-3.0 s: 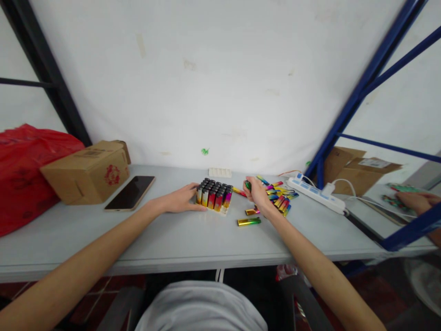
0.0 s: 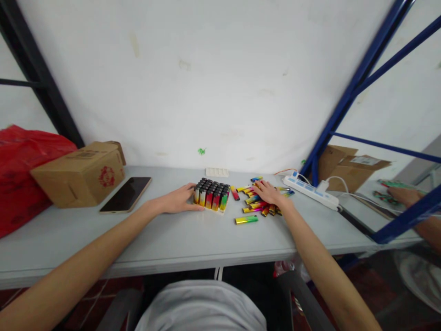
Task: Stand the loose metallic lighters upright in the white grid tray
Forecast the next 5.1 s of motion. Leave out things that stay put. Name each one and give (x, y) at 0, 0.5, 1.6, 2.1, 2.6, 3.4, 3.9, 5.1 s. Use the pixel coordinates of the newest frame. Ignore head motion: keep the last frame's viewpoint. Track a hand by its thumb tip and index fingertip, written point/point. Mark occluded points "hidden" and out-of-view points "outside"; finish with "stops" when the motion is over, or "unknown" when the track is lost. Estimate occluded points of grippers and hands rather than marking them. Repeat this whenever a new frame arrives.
white grid tray filled with lighters: (212, 200) (212, 200) (212, 200) (212, 200) (211, 200) (213, 199) (212, 199) (223, 174)
white grid tray: (217, 172) (217, 172) (217, 172) (217, 172) (217, 172) (217, 172) (217, 172) (210, 200)
red and gold lighter: hidden hidden (247, 182) (248, 180) (244, 183) (229, 199) (225, 201) (234, 174)
left hand: (206, 210)/(206, 197) (205, 210)/(207, 196) (205, 210)/(204, 200) (205, 210)/(205, 194) (205, 210)/(207, 190) (206, 210)/(207, 190) (206, 210)/(205, 191) (220, 182)/(211, 178)
right hand: (253, 188)/(255, 183) (259, 182)/(256, 180) (250, 175)/(248, 177) (240, 175)/(246, 187) (235, 180)/(243, 191) (226, 201)/(228, 202) (227, 193)/(236, 201) (221, 204)/(222, 205)

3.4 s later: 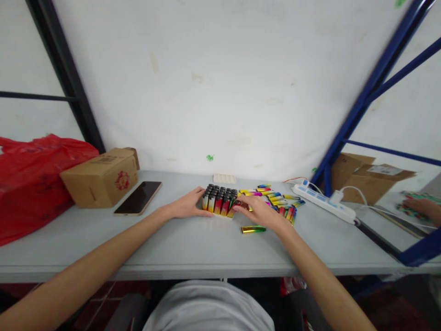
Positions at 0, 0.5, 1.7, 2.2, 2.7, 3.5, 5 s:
white grid tray filled with lighters: (219, 205) (218, 205) (231, 180) (233, 183) stops
white grid tray: (224, 178) (224, 178) (217, 206) (226, 208) (226, 208) (215, 202) (234, 207)
red and gold lighter: (236, 206) (232, 208) (241, 181) (243, 181) (244, 182) (244, 182) hidden
red and gold lighter: (242, 200) (242, 200) (242, 200) (242, 200) (238, 195) (237, 193) (239, 187)
left hand: (213, 216)/(213, 196) (212, 217)/(212, 197) (227, 188)/(218, 184) (230, 192)/(221, 187) (215, 194)/(209, 188) (207, 212)/(205, 200) (224, 219)/(221, 201)
right hand: (233, 208)/(235, 209) (233, 199)/(243, 209) (227, 211)/(228, 212) (239, 194)/(239, 195) (235, 198)/(239, 196) (237, 197)/(238, 197) (237, 179)/(237, 189)

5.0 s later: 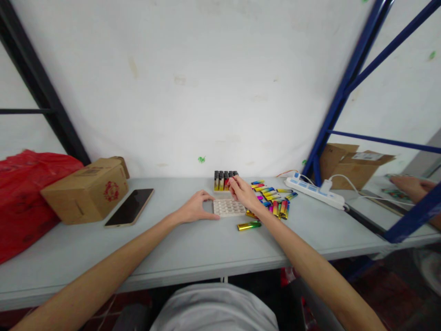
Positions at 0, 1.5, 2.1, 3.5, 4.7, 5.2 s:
red and gold lighter: (232, 187) (216, 194) stops
green and gold lighter: (249, 225) (250, 226) (233, 178) (219, 200) stops
right hand: (229, 179)/(230, 188) (255, 230)/(253, 226) (228, 175)/(229, 181) (217, 197)/(223, 200) unknown

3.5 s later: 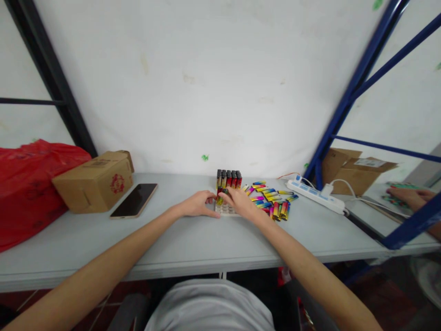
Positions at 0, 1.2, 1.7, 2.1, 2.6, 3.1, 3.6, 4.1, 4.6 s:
silver and gold lighter: hidden hidden (270, 188) (251, 180) (234, 186) (233, 187) (221, 198) stops

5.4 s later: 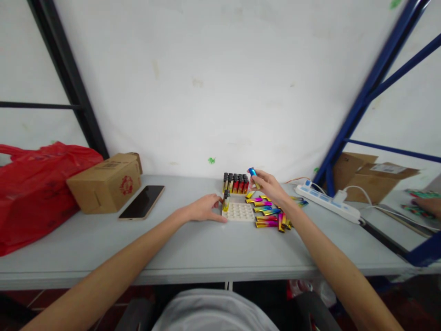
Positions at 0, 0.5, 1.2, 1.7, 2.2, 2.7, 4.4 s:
blue and gold lighter: (254, 177) (252, 196) (246, 195) (231, 205) (226, 206) stops
right hand: (251, 178)/(250, 176) (247, 181)/(250, 199) (244, 184)/(241, 197) (227, 199)/(237, 203) (220, 206)/(233, 208) (272, 210)/(272, 210) unknown

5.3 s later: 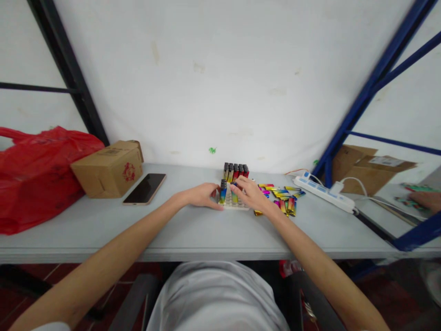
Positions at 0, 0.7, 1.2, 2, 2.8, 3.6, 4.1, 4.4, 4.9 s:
blue and gold lighter: (235, 193) (223, 196) stops
magenta and gold lighter: hidden (256, 190) (258, 188) (246, 181) (247, 182) (232, 189) stops
right hand: (230, 185)/(238, 193) (220, 199)/(230, 202) (258, 188)/(254, 188) (245, 173)/(246, 179) (237, 178)/(245, 188) (227, 184)/(233, 191) (243, 179)/(241, 181) (247, 185)/(249, 177) (252, 180)/(252, 172)

